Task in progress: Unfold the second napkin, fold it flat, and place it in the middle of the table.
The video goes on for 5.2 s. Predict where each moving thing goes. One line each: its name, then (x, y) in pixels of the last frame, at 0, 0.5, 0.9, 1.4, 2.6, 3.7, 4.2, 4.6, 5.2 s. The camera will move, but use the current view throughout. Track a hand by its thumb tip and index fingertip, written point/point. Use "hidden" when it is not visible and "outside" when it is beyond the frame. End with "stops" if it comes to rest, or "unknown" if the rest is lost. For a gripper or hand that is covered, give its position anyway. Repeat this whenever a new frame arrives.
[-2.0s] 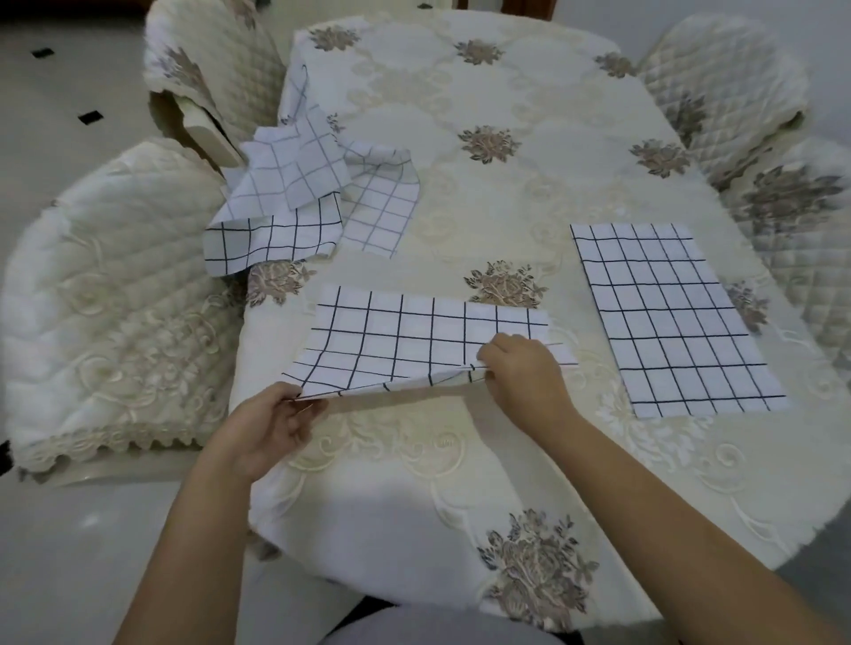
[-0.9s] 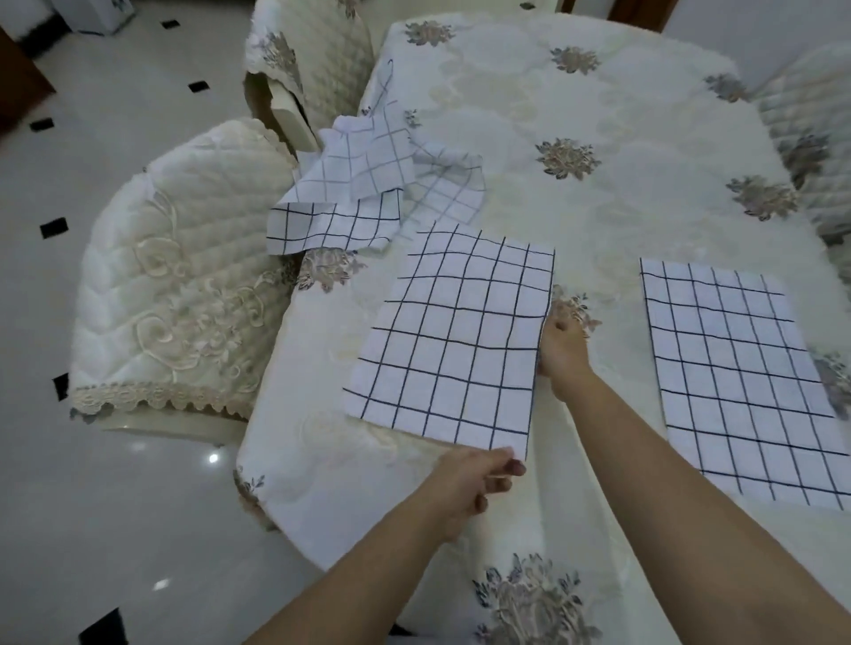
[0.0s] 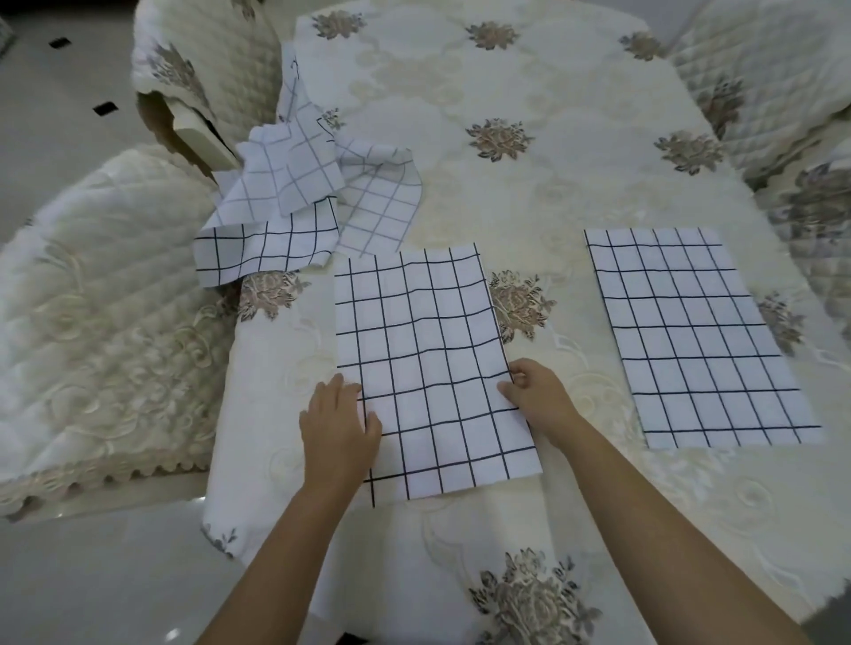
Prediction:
white grid-pattern napkin: (428, 366) (418, 357) (413, 353) (420, 350) stops
left hand: (368, 413)/(358, 404) (438, 427)/(437, 404) (469, 466)/(459, 409) (439, 428)/(434, 396) (367, 288)/(376, 276) (360, 356)/(363, 330) (392, 425)/(395, 392) (359, 450)/(354, 410) (342, 563)/(330, 518)
right hand: (500, 383)/(501, 378) (493, 386)/(499, 388) (492, 375)/(496, 382) (438, 407)/(430, 377) (448, 276)/(450, 248) (505, 345)/(513, 319) (465, 416)/(468, 379) (492, 420)/(503, 389) (515, 454)/(509, 424)

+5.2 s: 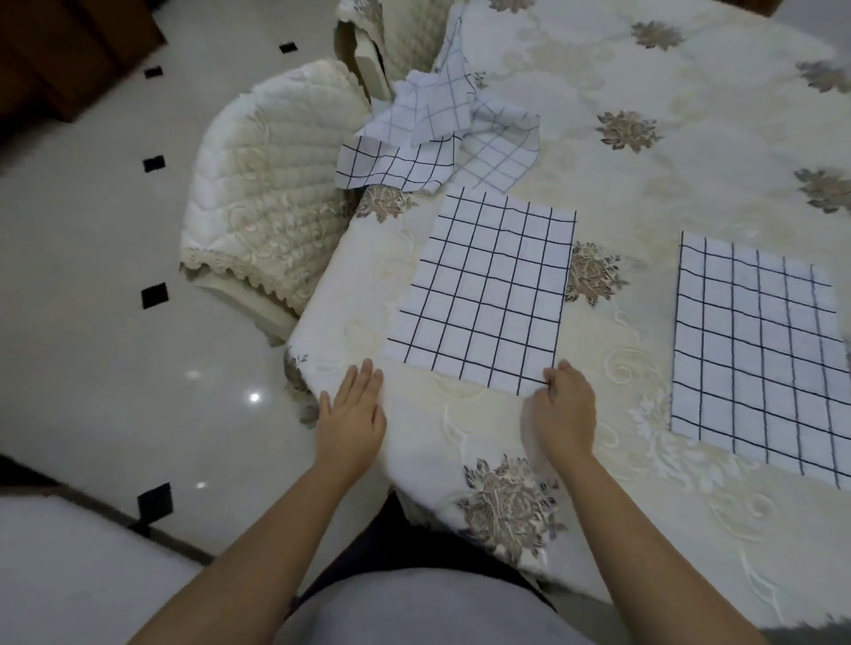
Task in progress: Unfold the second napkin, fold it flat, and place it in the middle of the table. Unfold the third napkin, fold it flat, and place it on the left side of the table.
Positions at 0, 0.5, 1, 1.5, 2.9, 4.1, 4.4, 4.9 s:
left hand: (377, 405)/(377, 378) (243, 456)/(263, 440) outside/(15, 391) outside outside outside outside outside
right hand: (543, 384)/(546, 363) (366, 412)/(343, 417) (68, 396)/(32, 409) (28, 274)/outside outside outside outside outside

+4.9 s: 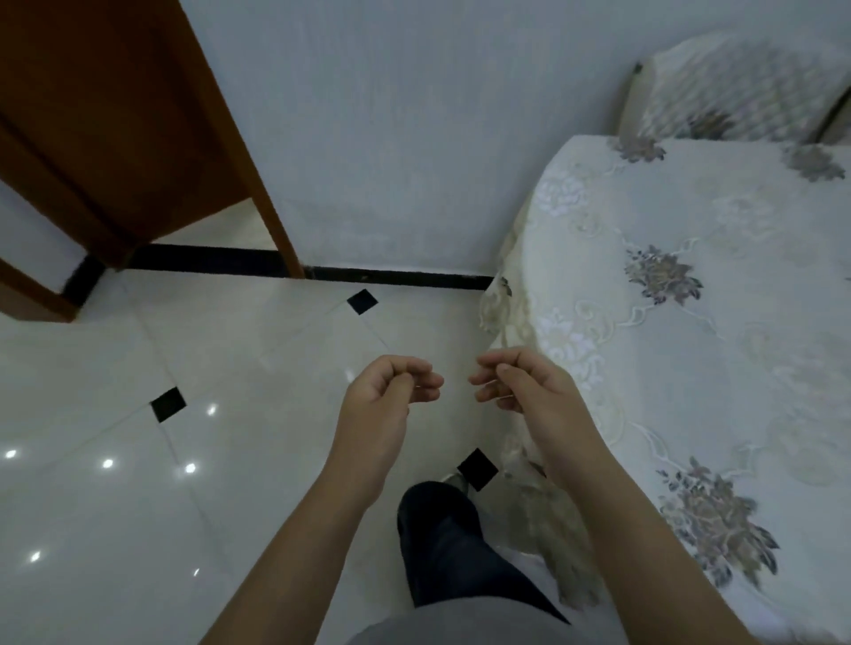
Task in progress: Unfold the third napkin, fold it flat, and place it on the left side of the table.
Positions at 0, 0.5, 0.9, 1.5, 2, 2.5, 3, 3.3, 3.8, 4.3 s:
white grid-pattern napkin: outside outside outside outside outside outside outside outside (796, 398) (727, 382)
left hand: (405, 378)/(435, 370) (551, 248)/(575, 249) (626, 213)/(645, 214) (724, 228)/(742, 229) outside outside outside outside (766, 285)/(811, 284) (665, 271)/(698, 259)
right hand: (497, 365)/(474, 361) (645, 247)/(629, 228) (717, 241)/(708, 216) (792, 287)/(796, 254) outside outside outside outside (795, 266)/(774, 263) (733, 339)/(720, 328)

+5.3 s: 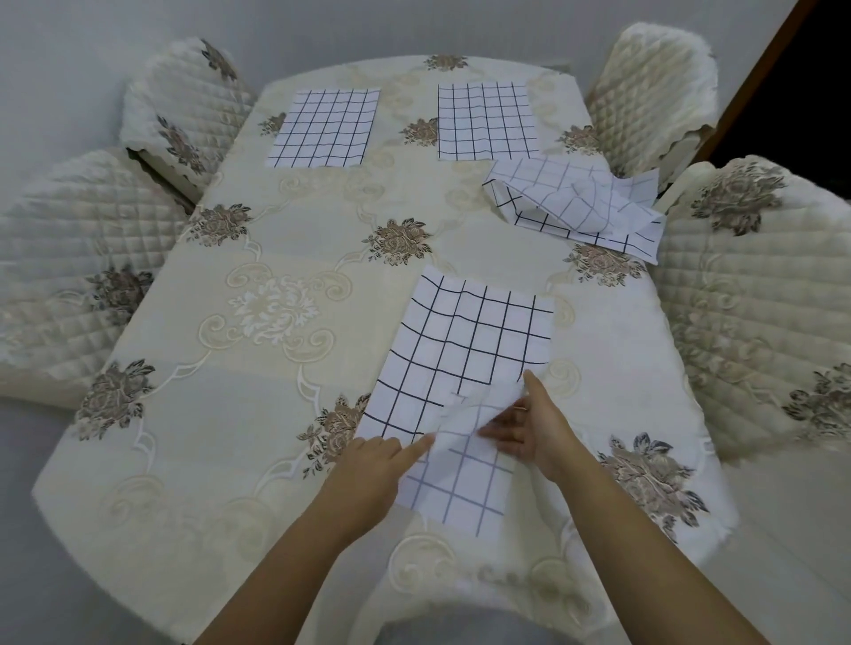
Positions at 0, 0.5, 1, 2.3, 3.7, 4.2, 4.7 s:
white grid-pattern napkin: (459, 386) (454, 390) (450, 393) (474, 402) (423, 442) (385, 384) (261, 347)
left hand: (372, 505)/(422, 439) (354, 433)/(356, 407) (348, 412)/(344, 411) (439, 400)/(435, 402) (325, 448)/(329, 438) (329, 436)/(350, 441) (233, 394)/(256, 393)
right hand: (519, 371)/(489, 403) (509, 434)/(505, 426) (501, 413)/(528, 430) (453, 341)/(454, 355) (489, 434)/(474, 406) (395, 369)/(374, 335) (253, 328)/(232, 293)

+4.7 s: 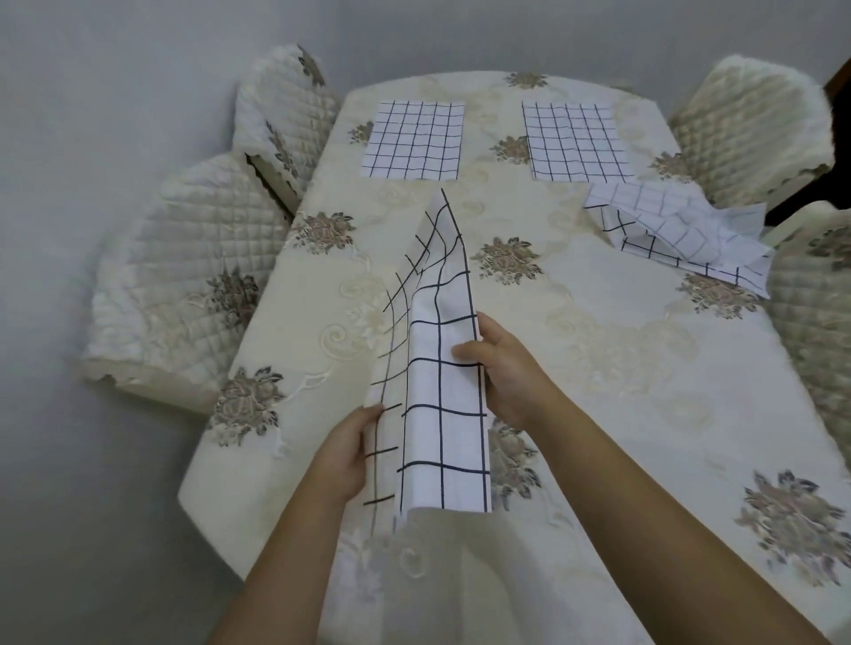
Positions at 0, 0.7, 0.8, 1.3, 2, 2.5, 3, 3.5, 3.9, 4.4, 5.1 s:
white grid-pattern napkin: (423, 366) (366, 366) (366, 368) (363, 383) stops
left hand: (390, 411)/(402, 409) (299, 374)/(307, 374) (296, 371)/(304, 370) (289, 384)/(291, 379) (334, 420)/(340, 389) (295, 403)/(293, 384) (305, 423)/(302, 391) (334, 437)/(339, 406) (270, 437)/(272, 405) (345, 399)/(349, 377) (350, 340)/(355, 325)
right hand: (449, 352)/(437, 318) (428, 370)/(437, 359) (430, 384)/(437, 374) (426, 403)/(429, 403) (351, 425)/(366, 396) (404, 402)/(430, 383) (395, 426)/(414, 391) (351, 443)/(362, 414) (410, 444)/(425, 410) (351, 393)/(361, 368) (369, 353)/(374, 337)

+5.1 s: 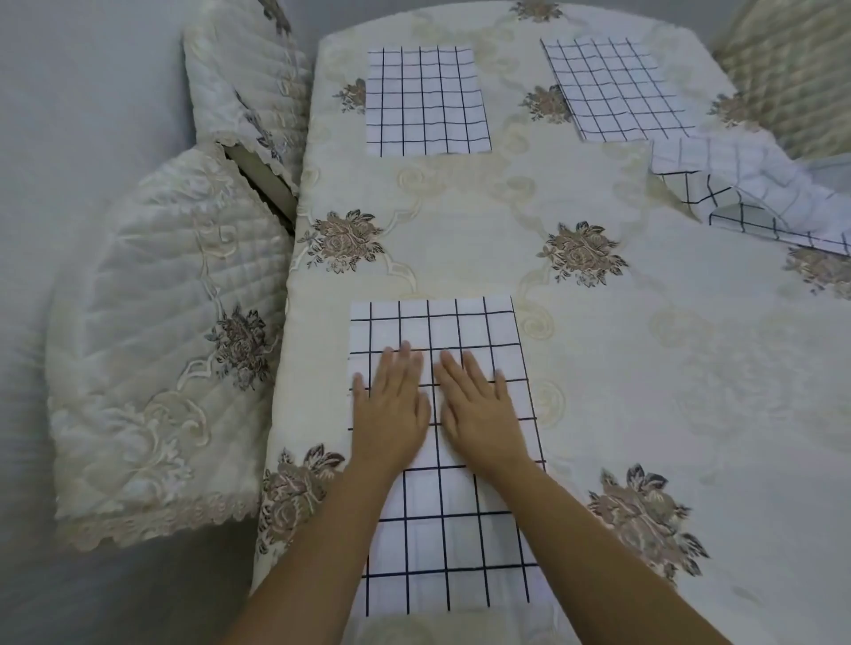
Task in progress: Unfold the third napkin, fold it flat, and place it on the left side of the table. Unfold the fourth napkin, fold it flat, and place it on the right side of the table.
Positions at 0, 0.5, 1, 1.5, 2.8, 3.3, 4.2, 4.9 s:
left hand: (416, 391)/(410, 363) (355, 349)/(338, 321) (386, 330)/(372, 295) (436, 409)/(433, 378) (472, 538)/(473, 481) (381, 539)/(364, 498) outside outside
right hand: (445, 405)/(439, 377) (505, 334)/(511, 309) (501, 324)/(503, 290) (450, 413)/(450, 378) (475, 540)/(482, 480) (602, 529)/(593, 486) outside outside

